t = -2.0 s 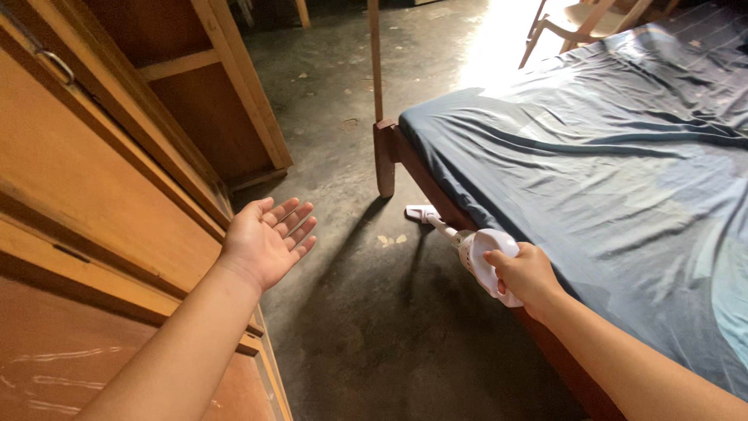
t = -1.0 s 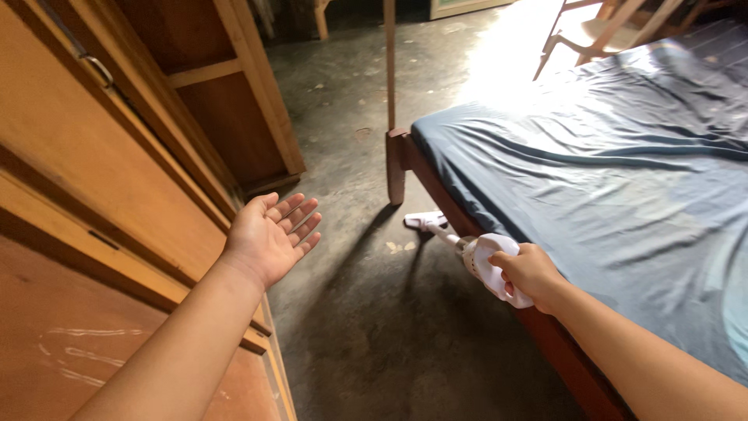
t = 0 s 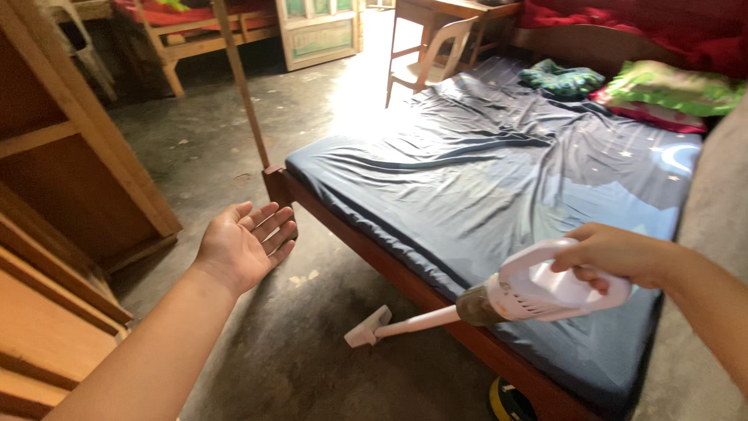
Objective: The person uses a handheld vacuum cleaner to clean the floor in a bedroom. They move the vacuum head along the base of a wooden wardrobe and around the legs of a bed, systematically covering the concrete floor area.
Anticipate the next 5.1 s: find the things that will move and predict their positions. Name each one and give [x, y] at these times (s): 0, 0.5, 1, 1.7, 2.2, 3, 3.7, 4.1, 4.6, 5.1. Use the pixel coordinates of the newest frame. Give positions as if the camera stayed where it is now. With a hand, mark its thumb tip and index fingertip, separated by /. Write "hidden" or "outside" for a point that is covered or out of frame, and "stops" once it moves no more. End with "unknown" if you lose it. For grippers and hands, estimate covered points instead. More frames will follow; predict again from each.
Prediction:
white handheld stick vacuum cleaner: [500, 298] [519, 300] [442, 281] [380, 257] [352, 258] [364, 260] [459, 278] [480, 286] [466, 281] [397, 284]
left hand: [249, 206]/[275, 205] [264, 200]/[290, 200] [221, 210]/[248, 210] [148, 239]/[179, 234] [113, 253]/[145, 246] [136, 251]/[167, 245] [213, 216]/[240, 216] [226, 214]/[254, 214] [209, 224]/[236, 223] [189, 231]/[217, 228]
right hand: [550, 264]/[555, 270] [585, 266]/[585, 264] [487, 269]/[484, 267] [404, 241]/[410, 245] [364, 252]/[373, 258] [382, 252]/[388, 257] [514, 253]/[517, 257] [541, 259]/[539, 261] [528, 255]/[523, 253] [429, 281]/[428, 273]

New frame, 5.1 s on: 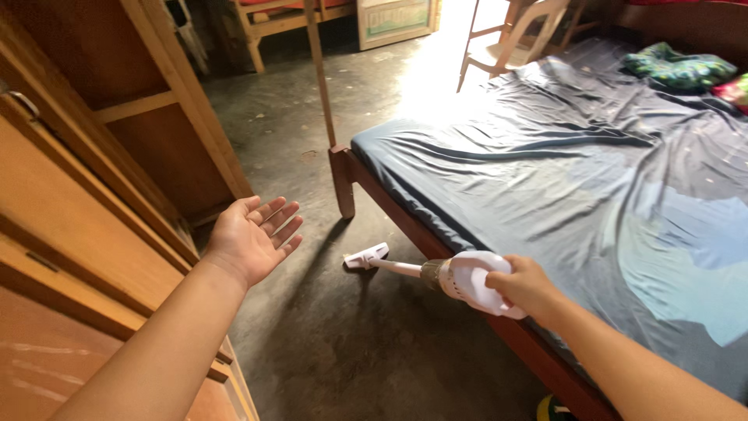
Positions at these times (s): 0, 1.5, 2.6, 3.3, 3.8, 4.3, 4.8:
white handheld stick vacuum cleaner: [451, 277] [541, 296] [434, 296] [522, 311] [486, 312] [434, 309] [492, 309]
left hand: [257, 200]/[282, 200] [277, 201]/[303, 201] [251, 205]/[275, 205] [269, 204]/[293, 204] [262, 209]/[286, 210] [239, 217]/[263, 214] [240, 213]/[265, 210]
right hand: [487, 280]/[486, 270] [640, 273]/[628, 264] [467, 307]/[470, 301] [603, 308]/[590, 291] [557, 312]/[549, 300] [483, 320]/[472, 311] [572, 298]/[556, 283]

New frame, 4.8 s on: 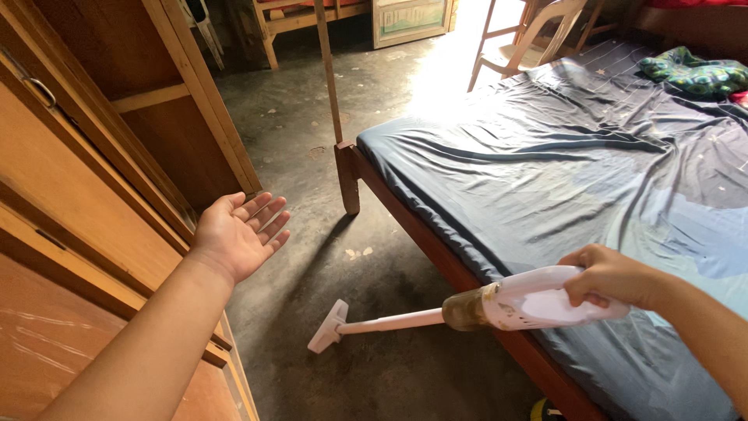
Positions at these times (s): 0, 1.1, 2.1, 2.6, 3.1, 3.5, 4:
white handheld stick vacuum cleaner: [491, 306] [388, 308] [416, 307] [368, 307] [435, 314] [409, 317] [374, 314]
left hand: [243, 197]/[268, 196] [182, 231]/[211, 224] [188, 228]/[215, 222] [166, 241]/[194, 234] [182, 234]/[209, 228] [172, 241]/[201, 233] [157, 247]/[188, 240]
right hand: [572, 300]/[557, 284] [431, 315]/[423, 307] [475, 304]/[467, 288] [414, 308]/[403, 297] [509, 295]/[487, 286] [473, 304]/[453, 289] [427, 296]/[418, 282]

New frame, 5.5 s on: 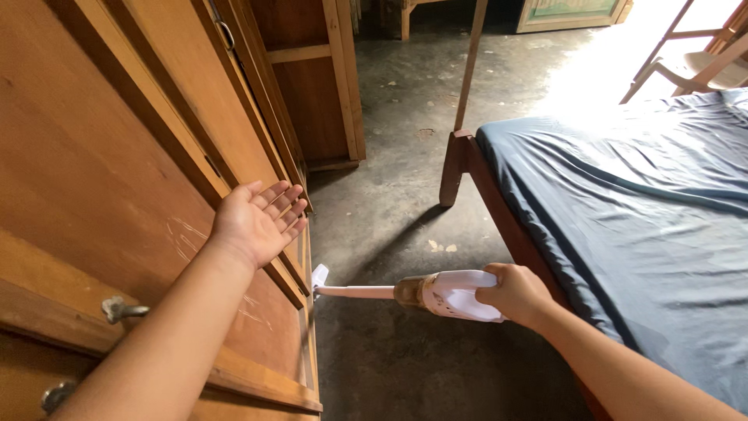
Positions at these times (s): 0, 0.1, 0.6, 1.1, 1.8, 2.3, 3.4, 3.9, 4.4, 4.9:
white handheld stick vacuum cleaner: [430, 294] [422, 290] [403, 279] [433, 289] [483, 283] [422, 265] [401, 245] [473, 261] [487, 261] [450, 244]
left hand: [261, 185]/[286, 184] [260, 183]/[284, 182] [274, 170]/[298, 169] [259, 181]/[284, 179] [252, 186]/[279, 182] [227, 186]/[254, 185] [241, 174]/[265, 173] [278, 185]/[300, 184] [278, 193]/[300, 190] [250, 181]/[275, 177]
right hand: [481, 296]/[479, 281] [471, 294]/[470, 278] [444, 285]/[446, 269] [481, 292]/[484, 275] [538, 276]/[540, 265] [458, 263]/[463, 254] [424, 245]/[433, 238] [511, 254]/[516, 250] [523, 251]/[527, 249] [477, 240]/[479, 234]

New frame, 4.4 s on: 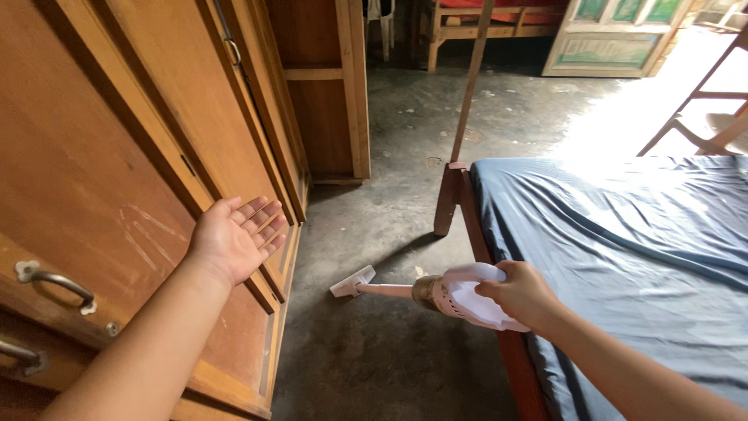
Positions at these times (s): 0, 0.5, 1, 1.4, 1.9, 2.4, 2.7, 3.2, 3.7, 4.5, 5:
white handheld stick vacuum cleaner: [444, 295] [411, 272] [376, 247] [364, 233] [386, 235] [444, 260] [478, 271] [470, 269] [418, 243] [411, 242] [463, 252]
left hand: [239, 201]/[263, 201] [213, 187]/[240, 186] [211, 169]/[236, 172] [213, 167]/[237, 168] [236, 169]/[257, 170] [263, 179]/[285, 179] [289, 185]/[310, 184] [292, 180]/[314, 180] [251, 162]/[274, 163] [253, 158]/[273, 160] [300, 156]/[320, 157]
right hand: [478, 290]/[486, 288] [436, 272]/[443, 267] [395, 247]/[405, 242] [374, 234]/[388, 235] [406, 231]/[419, 233] [475, 246]/[482, 247] [513, 255]/[524, 261] [504, 261]/[514, 263] [439, 237]/[453, 238] [435, 238]/[450, 243] [495, 241]/[506, 244]

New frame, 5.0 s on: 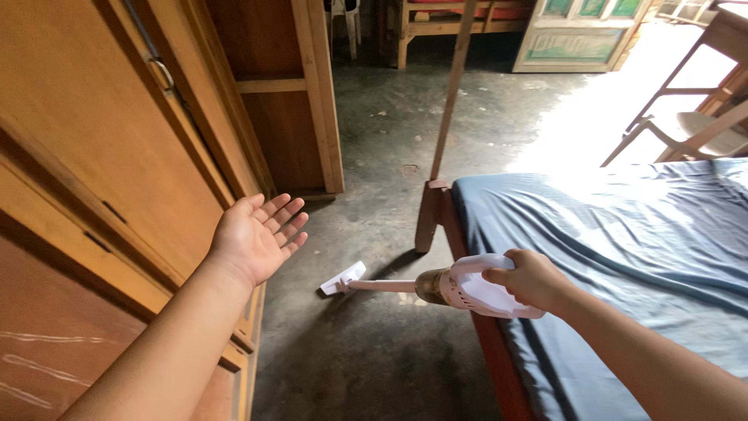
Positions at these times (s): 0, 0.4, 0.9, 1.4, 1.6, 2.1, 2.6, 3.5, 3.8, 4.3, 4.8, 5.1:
white handheld stick vacuum cleaner: [451, 288] [492, 300] [459, 288] [426, 273] [430, 271] [481, 281] [442, 283] [447, 287] [460, 286] [434, 278] [440, 280] [447, 276]
left hand: [261, 199]/[286, 197] [291, 206]/[315, 206] [279, 194]/[302, 195] [261, 179]/[286, 180] [261, 177]/[286, 177] [270, 175]/[295, 175] [276, 190]/[297, 190] [285, 225]/[306, 224] [287, 227]/[307, 226] [276, 232]/[296, 229] [274, 230]/[294, 229] [273, 226]/[293, 225]
right hand: [485, 276]/[496, 276] [537, 285]/[546, 285] [493, 280]/[505, 278] [448, 274]/[462, 270] [451, 270]/[465, 270] [524, 267]/[536, 273] [468, 281]/[482, 289] [478, 289]/[491, 291] [497, 281]/[509, 293] [457, 287]/[468, 290] [462, 290]/[471, 293] [487, 277]/[487, 275]

